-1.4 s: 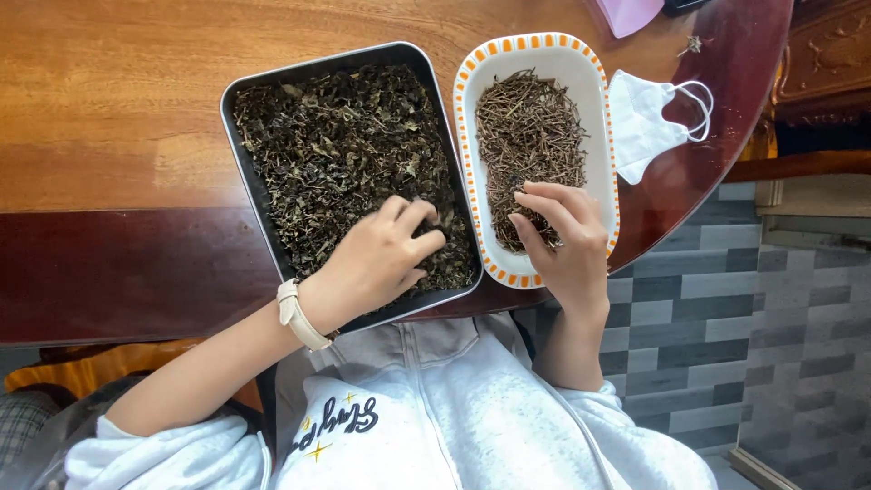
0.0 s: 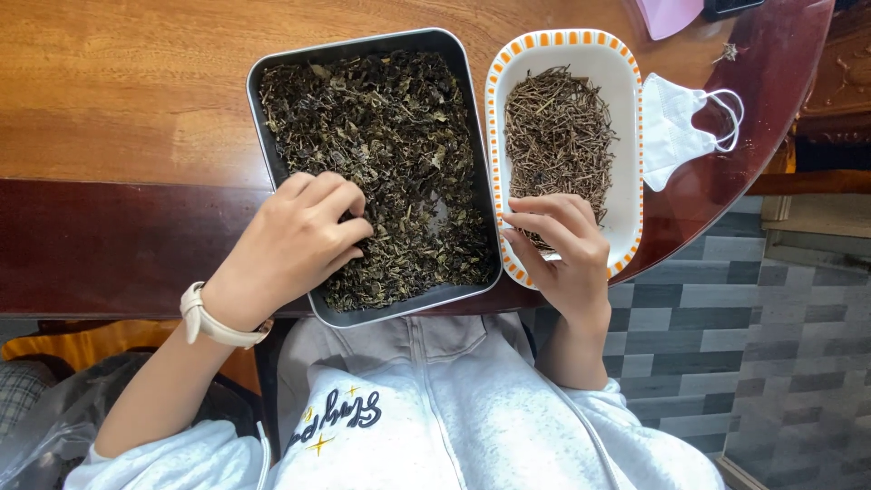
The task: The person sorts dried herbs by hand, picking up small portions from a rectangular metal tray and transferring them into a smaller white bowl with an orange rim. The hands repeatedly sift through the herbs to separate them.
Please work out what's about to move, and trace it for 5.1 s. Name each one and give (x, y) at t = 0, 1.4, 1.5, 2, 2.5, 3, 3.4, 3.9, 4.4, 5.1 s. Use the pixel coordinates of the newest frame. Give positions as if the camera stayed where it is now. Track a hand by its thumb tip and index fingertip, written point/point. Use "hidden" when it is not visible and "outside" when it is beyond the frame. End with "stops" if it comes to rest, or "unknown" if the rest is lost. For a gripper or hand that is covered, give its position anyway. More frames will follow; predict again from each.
small dried herb sprig: hidden (409, 270) (410, 279) (387, 263) (383, 235) (367, 232) (367, 232) (365, 234) (364, 235) hidden
clump of dried herb leaves: hidden hidden hidden hidden (404, 142) (404, 196) (411, 235) (395, 255) (395, 255) hidden
left hand: (356, 250)/(351, 235) (405, 278)/(406, 267) (405, 286)/(405, 272) (382, 264)/(379, 260) (373, 239)/(382, 227) (372, 235)/(367, 226) (364, 233)/(361, 225) (363, 233)/(364, 227) (362, 233)/(362, 225) (374, 231)/(380, 218)
right hand: (507, 224)/(502, 222) (410, 277)/(407, 262) (410, 283)/(409, 275) (421, 256)/(418, 257) (436, 193)/(390, 110) (428, 214)/(384, 175) (430, 250)/(390, 220) (443, 258)/(422, 245) (428, 233)/(419, 233) (398, 246)/(394, 243)

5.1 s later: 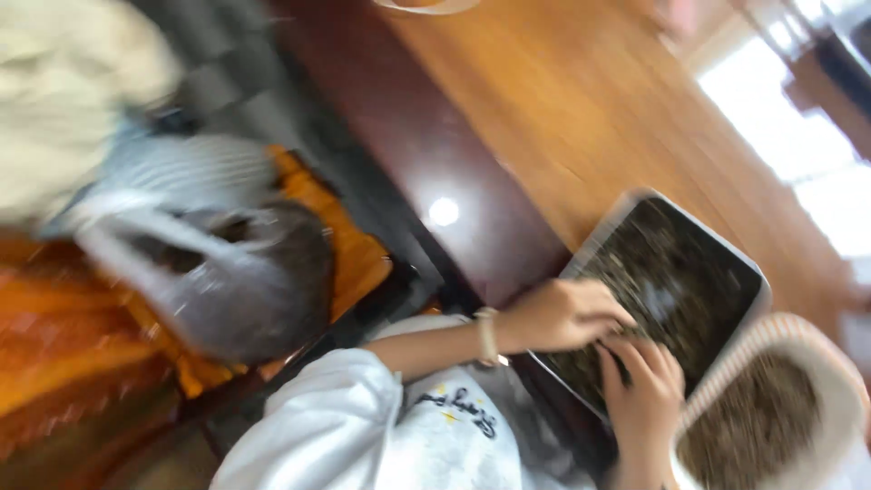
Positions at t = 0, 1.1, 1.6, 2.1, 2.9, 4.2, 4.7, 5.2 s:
small dried herb stem: hidden hidden hidden (659, 399) (621, 407) (775, 480) hidden hidden
left hand: (615, 325)/(631, 323) (625, 365)/(634, 353) (642, 383)/(650, 375) (647, 402)/(665, 395) (594, 417)/(640, 392) (581, 380)/(626, 363) (615, 301)/(630, 301) (568, 330)/(571, 326)
right hand: (604, 347)/(604, 343) (648, 339)/(658, 327) (644, 377)/(654, 381) (665, 409)/(662, 409) (638, 424)/(630, 415) (774, 479)/(767, 489) (731, 445)/(738, 446) (676, 420)/(677, 420)

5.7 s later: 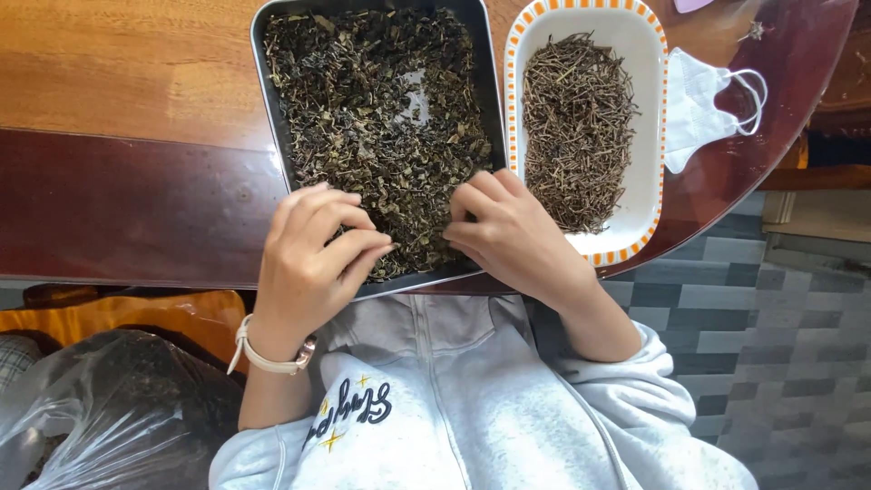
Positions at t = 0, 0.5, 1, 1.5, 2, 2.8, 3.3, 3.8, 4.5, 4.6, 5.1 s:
small dried herb stem: hidden hidden (388, 248) (395, 251) (400, 255) (418, 264) (545, 209) hidden hidden hidden hidden
left hand: (389, 238)/(381, 242) (378, 244)/(376, 250) (385, 249)/(383, 255) (386, 247)/(388, 255) (394, 252)/(393, 257) (410, 260)/(410, 265) (386, 236)/(387, 234) (388, 236)/(384, 234) (352, 222)/(357, 221) (353, 224)/(359, 221) (377, 224)/(383, 223)
right hand: (452, 231)/(456, 235) (474, 201)/(466, 206) (457, 204)/(460, 211) (473, 209)/(467, 215) (462, 222)/(458, 223) (427, 263)/(422, 269) (557, 201)/(549, 205) (489, 218)/(487, 224) (440, 217)/(451, 225) (441, 216)/(449, 220) (447, 216)/(446, 211)

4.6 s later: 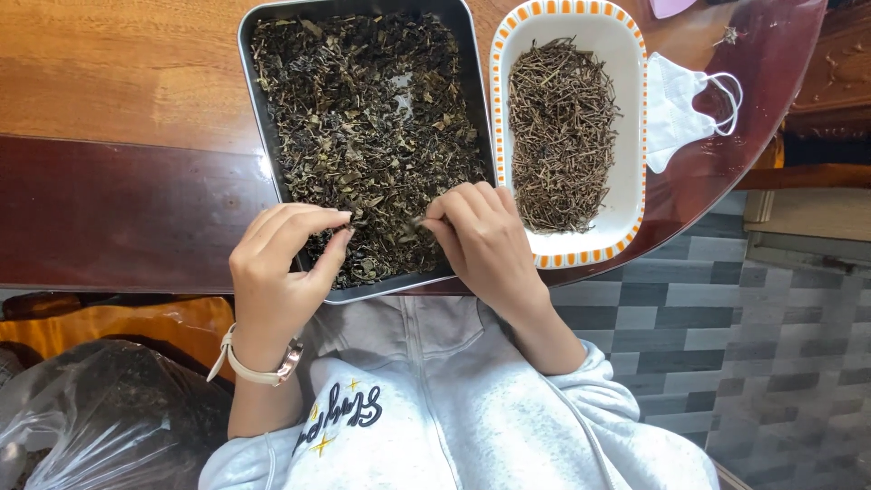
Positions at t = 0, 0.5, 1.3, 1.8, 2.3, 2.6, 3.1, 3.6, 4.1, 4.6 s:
small dried herb sprig: hidden hidden hidden hidden (348, 226) (372, 232) (390, 236) (390, 224) (397, 236) (398, 242)
left hand: (342, 226)/(349, 223) (367, 225)/(372, 224) (353, 233)/(348, 241) (341, 239)/(331, 248) (340, 227)/(343, 226) (358, 233)/(359, 228) (379, 243)/(379, 237) (382, 229)/(378, 224) (388, 233)/(391, 239) (390, 242)/(392, 239)
right hand: (430, 217)/(438, 221) (436, 217)/(435, 212) (427, 233)/(428, 237) (368, 234)/(378, 242) (381, 222)/(387, 226) (387, 227)/(385, 231) (401, 246)/(398, 231) (414, 229)/(403, 211) (403, 237)/(399, 237) (407, 250)/(399, 251)

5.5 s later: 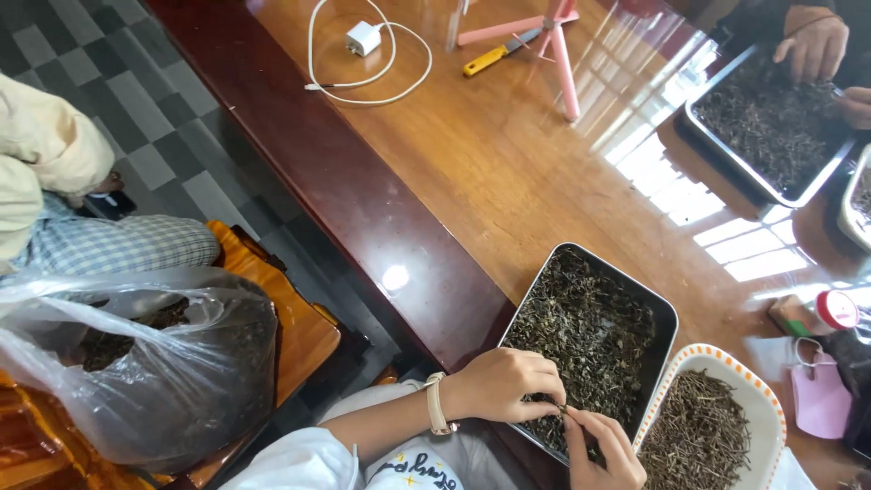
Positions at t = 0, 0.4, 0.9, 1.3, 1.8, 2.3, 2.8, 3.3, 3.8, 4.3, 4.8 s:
small dried herb sprig: (563, 410) (561, 407) (566, 415) (551, 408) (645, 443) hidden hidden hidden hidden hidden hidden
handful of dried herb leaves: hidden hidden hidden hidden hidden (565, 384) (561, 377) (593, 354) (576, 369) hidden hidden
left hand: (559, 412)/(557, 405) (561, 410)/(562, 403) (564, 415)/(565, 411) (533, 406)/(531, 400) (541, 408)/(562, 389) (515, 382)/(544, 348) (518, 370)/(571, 351) (563, 350)/(600, 324) (561, 345)/(557, 345) (571, 301)/(570, 310) (562, 343)/(563, 330)
right hand: (567, 414)/(566, 410) (568, 413)/(569, 409) (571, 418)/(568, 412) (582, 419)/(574, 412) (656, 489)/(645, 462) (665, 461)/(670, 456) (573, 422)/(591, 354) (606, 394)/(633, 350) (600, 405)/(599, 390) (590, 421)/(597, 404) (570, 422)/(579, 404)

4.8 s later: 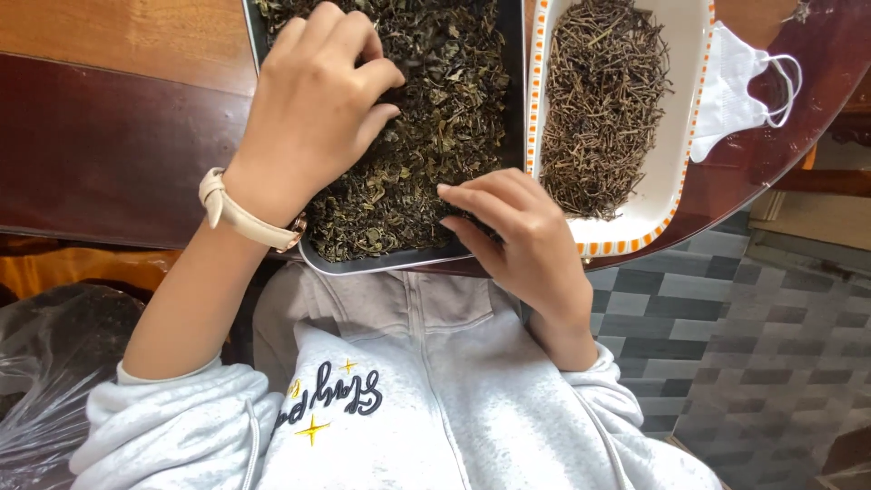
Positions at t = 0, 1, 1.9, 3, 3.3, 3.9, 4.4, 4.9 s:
left hand: (393, 107)/(376, 89) (386, 157)/(386, 173) (373, 206)/(374, 211) (401, 203)/(400, 196) (389, 197)/(390, 191) (383, 209)/(386, 198) (385, 204)/(377, 202) (380, 195)/(378, 199)
right hand: (445, 219)/(441, 191) (478, 294)/(472, 298) (449, 258)/(447, 254) (505, 288)/(489, 303) (466, 135)/(455, 147) (408, 188)/(396, 182) (419, 161)/(407, 154) (394, 192)/(390, 197)

